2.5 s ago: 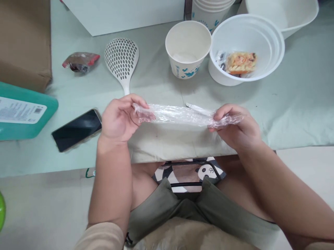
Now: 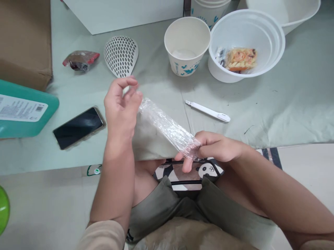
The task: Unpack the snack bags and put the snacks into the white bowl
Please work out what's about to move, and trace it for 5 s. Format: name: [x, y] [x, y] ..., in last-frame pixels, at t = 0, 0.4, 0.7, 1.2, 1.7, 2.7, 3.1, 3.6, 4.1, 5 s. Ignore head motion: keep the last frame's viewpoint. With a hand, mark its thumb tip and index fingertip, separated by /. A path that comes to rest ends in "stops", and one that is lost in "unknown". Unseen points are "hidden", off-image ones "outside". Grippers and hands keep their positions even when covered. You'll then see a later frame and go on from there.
clear plastic wrap: [168, 128] [196, 134] [205, 122] [187, 119] [200, 124] [189, 124] [195, 119] [188, 122] [181, 117] [175, 105]
left hand: [146, 97]/[148, 84] [184, 130]/[189, 120] [183, 125]/[184, 128] [183, 134]/[188, 123] [199, 142]/[206, 113] [190, 126]/[190, 110] [188, 129]/[200, 117] [185, 127]/[193, 119] [185, 120]/[183, 119] [182, 110]/[178, 112]
right hand: [193, 162]/[177, 164] [198, 147]/[174, 143] [205, 133]/[180, 113] [195, 124]/[184, 100] [187, 133]/[185, 137] [190, 135]/[189, 140] [189, 135]/[177, 132] [188, 136]/[173, 133] [186, 125]/[183, 107] [176, 108]/[178, 102]

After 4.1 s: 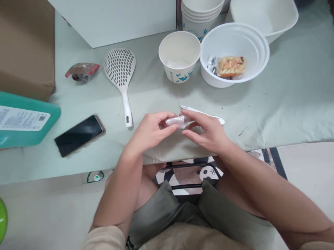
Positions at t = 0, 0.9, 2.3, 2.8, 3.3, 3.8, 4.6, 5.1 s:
clear plastic wrap: [177, 122] [173, 111] hidden hidden hidden hidden hidden hidden
clear plastic wrap: [82, 72] [82, 72] [82, 72] [82, 72] [82, 81] [96, 78] [184, 115] [184, 118]
brown snack packet with red edges: [82, 71] [82, 71] [82, 71] [82, 71] [79, 79] [95, 75] [184, 114] [182, 117]
small dark wrapped candy: [79, 77] [79, 77] [79, 77] [79, 77] [82, 83] [95, 88] hidden hidden
left hand: [181, 125]/[179, 124] [177, 115]/[174, 117] [99, 93]/[110, 104] [52, 104]/[68, 99] [70, 104]/[77, 96] [74, 93]/[83, 94] [186, 103]/[180, 103] [177, 101]/[177, 97]
right hand: [182, 129]/[179, 113] [172, 114]/[174, 108] [171, 86]/[176, 91] [93, 98]/[82, 94] [85, 88]/[74, 79] [94, 96]/[89, 81] [207, 121]/[207, 110] [205, 115]/[203, 113]

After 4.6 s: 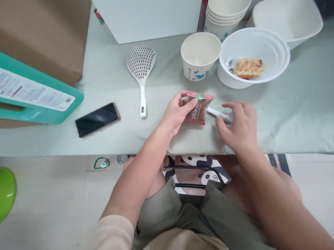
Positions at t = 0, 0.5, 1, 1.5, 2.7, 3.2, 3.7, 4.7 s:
clear plastic wrap: [197, 109] [196, 112] [189, 96] [190, 98] [187, 98] [177, 93] [168, 89] [197, 106]
brown snack packet with red edges: [197, 108] [195, 111] [187, 96] [189, 97] [186, 99] [177, 94] [167, 90] [195, 106]
small dark wrapped candy: hidden hidden hidden hidden hidden [180, 85] [172, 80] [205, 104]
white utility knife: [220, 115] [217, 111] [223, 99] [202, 111] [191, 120] [188, 123] [193, 123] hidden
left hand: [203, 95]/[195, 96] [193, 93]/[193, 90] [181, 78]/[191, 80] [186, 83]/[195, 81] [175, 83]/[188, 78] [161, 80]/[175, 73] [149, 77]/[164, 70] [189, 87]/[198, 85]
right hand: [219, 118]/[220, 107] [217, 112]/[215, 111] [220, 104]/[220, 105] [197, 103]/[195, 117] [184, 111]/[186, 122] [180, 118]/[182, 127] [188, 123]/[188, 127] [208, 115]/[205, 105]

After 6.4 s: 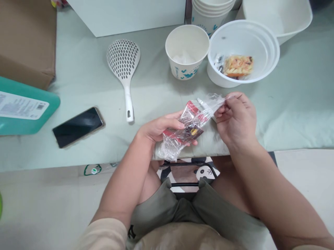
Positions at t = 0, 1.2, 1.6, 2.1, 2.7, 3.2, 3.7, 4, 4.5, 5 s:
clear plastic wrap: [189, 126] [190, 108] [190, 99] [189, 100] [180, 95] [189, 105] [179, 99] [173, 98] stops
brown snack packet with red edges: [185, 124] [177, 110] [177, 106] [174, 105] [164, 100] [177, 108] [169, 102] [163, 101] [162, 98] [164, 101]
small dark wrapped candy: [193, 132] [187, 117] [188, 108] [187, 106] [175, 97] [196, 121] [196, 132] [196, 139] [200, 134] [239, 90]
left hand: [187, 128]/[200, 118] [174, 103]/[190, 102] [175, 103]/[186, 95] [173, 97]/[184, 94] [155, 92]/[174, 87] [168, 99]/[186, 94] [161, 96]/[174, 92] [154, 92]/[168, 89] [154, 93]/[164, 90] [155, 93]/[165, 92]
right hand: [224, 94]/[228, 101] [216, 112]/[213, 114] [211, 115]/[210, 103] [191, 129]/[183, 131] [215, 119]/[207, 120] [208, 112]/[214, 97] [192, 120]/[191, 116] [198, 131]/[199, 126] [197, 136]/[195, 132] [226, 95]/[235, 80]

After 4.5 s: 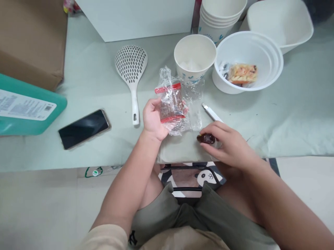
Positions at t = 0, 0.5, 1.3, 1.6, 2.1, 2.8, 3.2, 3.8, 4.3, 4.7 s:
clear plastic wrap: [180, 101] [181, 100] [200, 109] [198, 109] [205, 104] [195, 107] [194, 111] [180, 135] [175, 131] [182, 115]
brown snack packet with red edges: [170, 103] [172, 105] [192, 109] [195, 110] [201, 113] [205, 105] [203, 109] [187, 124] [186, 124] [194, 117]
small dark wrapped candy: [207, 139] [247, 97] [238, 83] stops
left hand: [163, 97]/[173, 94] [164, 98]/[174, 97] [185, 102]/[194, 100] [190, 103]/[195, 98] [200, 122]/[186, 122] [171, 110]/[171, 108] [167, 107]/[165, 105] [181, 118]/[177, 113] [159, 107]/[154, 101] [174, 104]/[179, 104]
right hand: [204, 141]/[201, 137] [234, 102]/[242, 87] [222, 109]/[221, 106] [203, 114]/[208, 110] [200, 113]/[202, 109] [209, 103]/[213, 107] [208, 107]/[212, 108] [190, 125]/[193, 122] [191, 124]/[194, 122] [195, 118]/[203, 117]

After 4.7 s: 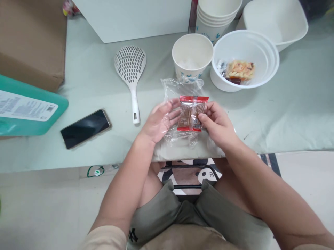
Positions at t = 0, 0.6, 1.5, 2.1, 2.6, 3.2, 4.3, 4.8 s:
clear plastic wrap: [180, 112] [184, 113] [183, 106] [184, 115] [188, 115] [185, 110] [193, 100] [192, 119]
brown snack packet with red edges: [192, 114] [206, 113] [295, 35] [247, 51] stops
left hand: [172, 102]/[177, 102] [179, 107]/[193, 104] [167, 99]/[181, 85] [169, 102]/[181, 85] [165, 97]/[175, 95] [156, 91]/[158, 96] [175, 131]/[176, 98] [138, 81]/[174, 95]
right hand: [193, 115]/[201, 114] [194, 124]/[204, 94] [277, 59]/[288, 23] [208, 118]/[211, 103] [215, 105]/[222, 97] [222, 102]/[221, 95] [223, 101]/[229, 93] [221, 111]/[220, 101]

